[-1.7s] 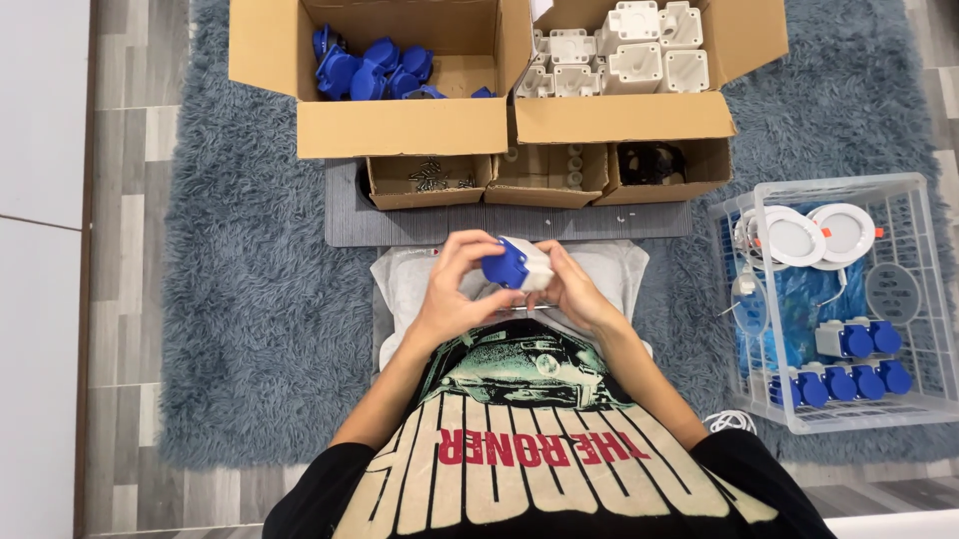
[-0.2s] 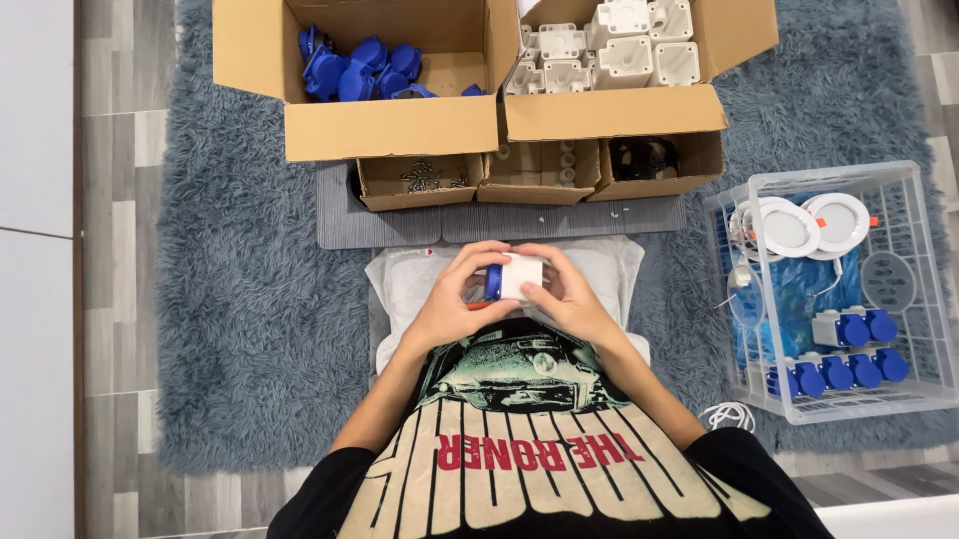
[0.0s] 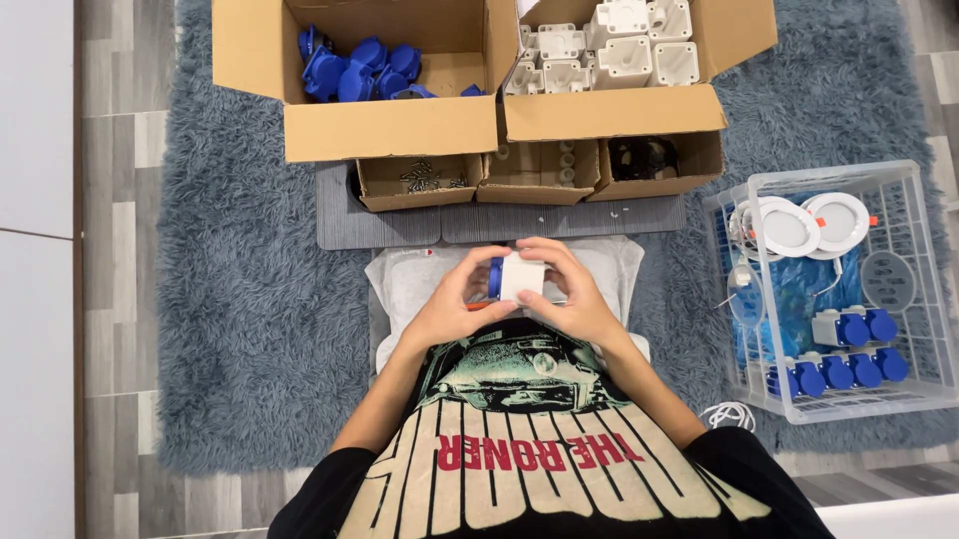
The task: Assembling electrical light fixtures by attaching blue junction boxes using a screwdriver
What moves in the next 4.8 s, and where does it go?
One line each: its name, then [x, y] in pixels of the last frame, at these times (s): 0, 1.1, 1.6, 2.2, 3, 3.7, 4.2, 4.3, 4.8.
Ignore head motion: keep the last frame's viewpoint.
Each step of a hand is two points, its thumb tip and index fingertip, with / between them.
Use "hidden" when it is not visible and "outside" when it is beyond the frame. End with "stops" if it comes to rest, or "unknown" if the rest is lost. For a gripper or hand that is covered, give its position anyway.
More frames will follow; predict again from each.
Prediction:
left hand: [515, 309]/[508, 251] [512, 303]/[503, 245] [510, 302]/[506, 253] [512, 299]/[503, 246] [504, 291]/[502, 249] [510, 304]/[499, 248] [500, 295]/[499, 253] [504, 294]/[500, 253] [513, 304]/[505, 257]
right hand: [520, 296]/[520, 253] [517, 299]/[523, 240] [522, 283]/[517, 244] [510, 298]/[516, 234] [513, 301]/[512, 258] [515, 293]/[516, 244] [510, 305]/[512, 250] [508, 310]/[510, 246] [518, 285]/[519, 237]

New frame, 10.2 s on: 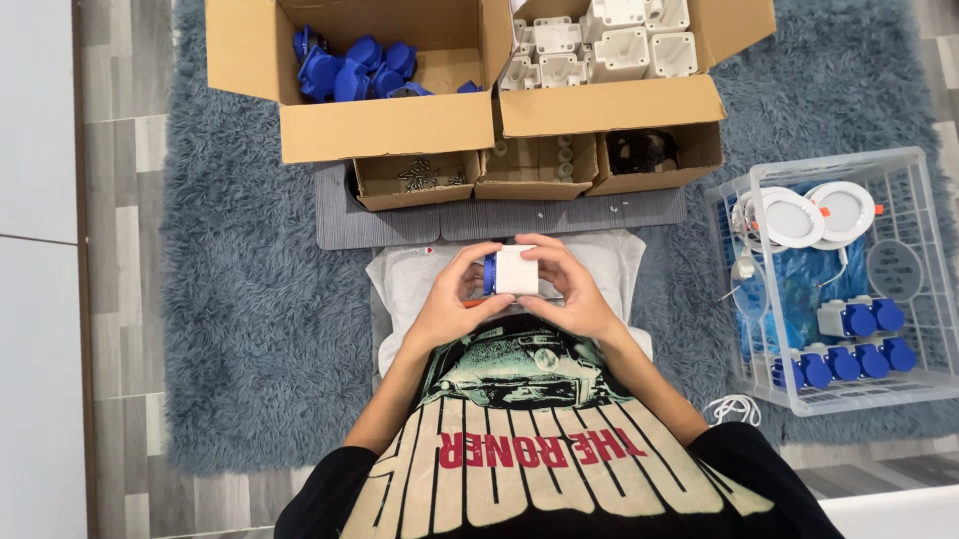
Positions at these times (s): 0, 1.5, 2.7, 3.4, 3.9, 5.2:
assembled white socket box with blue cap: [511, 271] [572, 260] [822, 322] hidden hidden [809, 337]
left hand: [509, 300]/[499, 248] [510, 287]/[502, 243] [522, 311]/[522, 279] [509, 307]/[512, 282] [512, 312]/[517, 287] [415, 90]/[396, 48]
right hand: [518, 302]/[521, 254] [529, 313]/[529, 242] [810, 326]/[826, 308] [769, 309]/[818, 299] unknown

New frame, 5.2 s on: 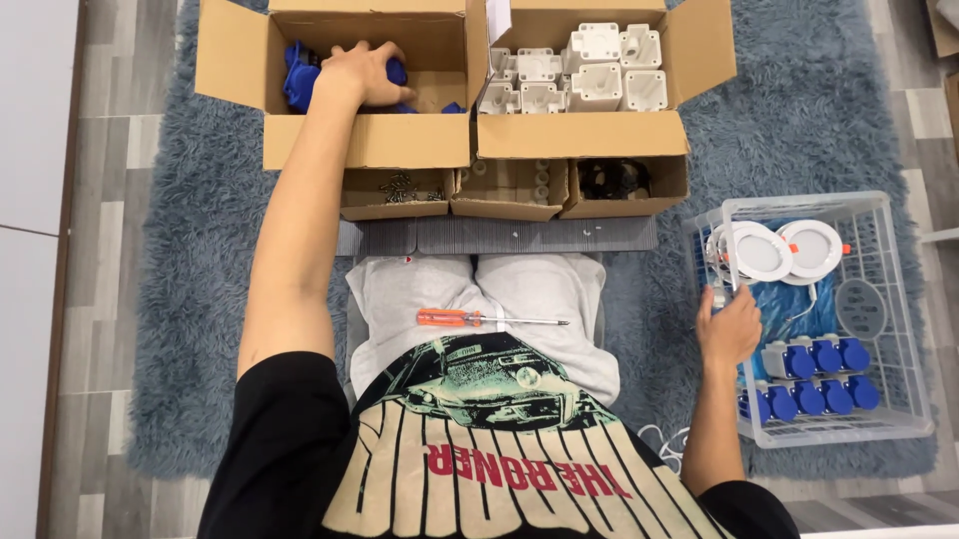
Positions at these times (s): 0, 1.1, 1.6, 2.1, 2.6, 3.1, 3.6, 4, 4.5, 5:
blue socket cap with black terminal core: hidden [375, 252] [412, 261] [445, 262] [464, 252] [477, 249] [476, 241] stops
thin black gasket: hidden hidden hidden hidden hidden hidden [611, 173] [610, 176] [537, 228] [511, 258]
left hand: [413, 97]/[396, 56] [378, 256]/[400, 242] [390, 239]/[434, 231] [450, 292]/[451, 227] [479, 281]/[470, 227] [487, 274]/[482, 226] [488, 269]/[481, 221] [488, 268]/[478, 222] [493, 262]/[482, 222] [480, 275]/[469, 243]
right hand: [709, 287]/[743, 286] [662, 202]/[657, 178] [597, 179]/[601, 187] [590, 171]/[610, 182] [592, 178]/[610, 181] [593, 178]/[610, 180] [614, 176]/[604, 157] [620, 188]/[617, 167] [548, 240]/[560, 210] [511, 266]/[519, 236]

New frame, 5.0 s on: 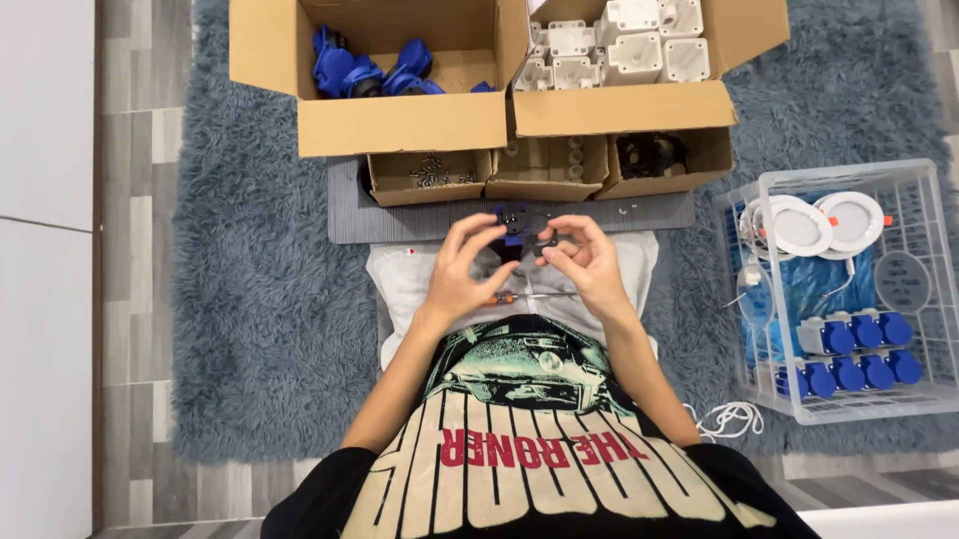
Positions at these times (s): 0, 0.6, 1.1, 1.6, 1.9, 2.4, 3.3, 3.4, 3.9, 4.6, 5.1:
thin black gasket: [545, 244] [529, 264] [520, 265] [524, 256] [523, 233] [518, 224] [517, 224] [517, 224] [516, 224] [515, 233] [519, 240]
left hand: [515, 262]/[506, 229] [505, 269]/[513, 275] [503, 267]/[508, 271] [504, 258]/[509, 258] [507, 239]/[511, 241] [505, 231]/[508, 233] [506, 235]/[507, 236] [505, 236]/[506, 237] [504, 239]/[504, 242] [519, 259]/[495, 210] [519, 265]/[499, 219]
right hand: [545, 252]/[553, 222] [532, 276]/[538, 237] [532, 267]/[533, 257] [534, 257]/[537, 254] [538, 236]/[538, 235] [534, 229]/[532, 227] [530, 231]/[530, 231] [530, 232]/[530, 232] [531, 233]/[530, 234] [534, 239]/[533, 232] [534, 229]/[534, 224]

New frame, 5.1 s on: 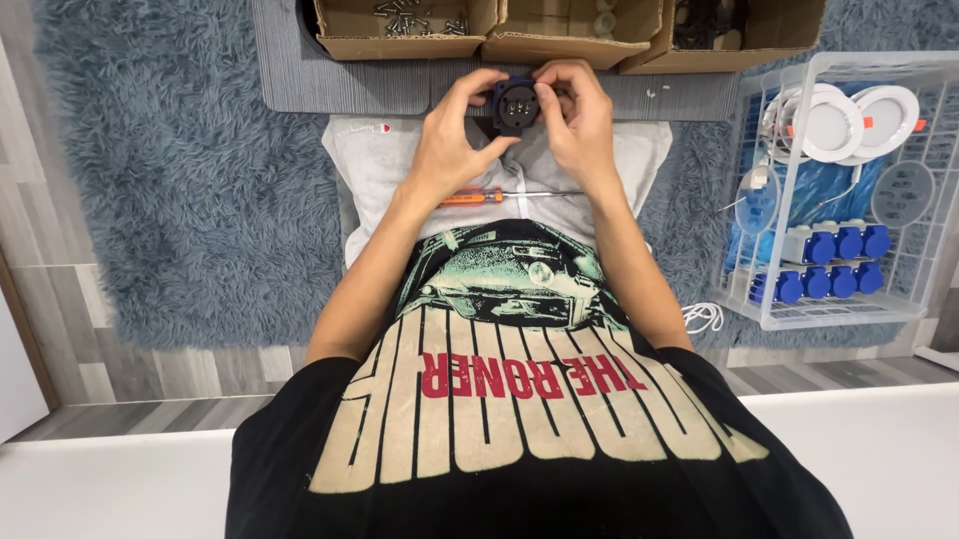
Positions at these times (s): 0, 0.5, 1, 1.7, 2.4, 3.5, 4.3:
blue socket cap with black terminal core: [517, 106] [515, 109] [513, 104] [502, 115] [427, 116] [509, 188] [481, 201]
thin black gasket: [517, 106] [515, 109] [513, 103] [503, 111] [429, 106] hidden hidden
white square socket housing: hidden hidden hidden outside [597, 109] [544, 171] [521, 181]
left hand: [513, 141]/[493, 73] [513, 141]/[495, 75] [507, 137]/[496, 74] [508, 144]/[498, 87] [456, 150]/[407, 54] [517, 222]/[522, 164] [483, 185]/[506, 111]
right hand: [538, 91]/[540, 84] [539, 90]/[538, 85] [573, 45]/[569, 32] outside [657, 108]/[619, 42] [508, 216]/[529, 129] [488, 225]/[499, 154]

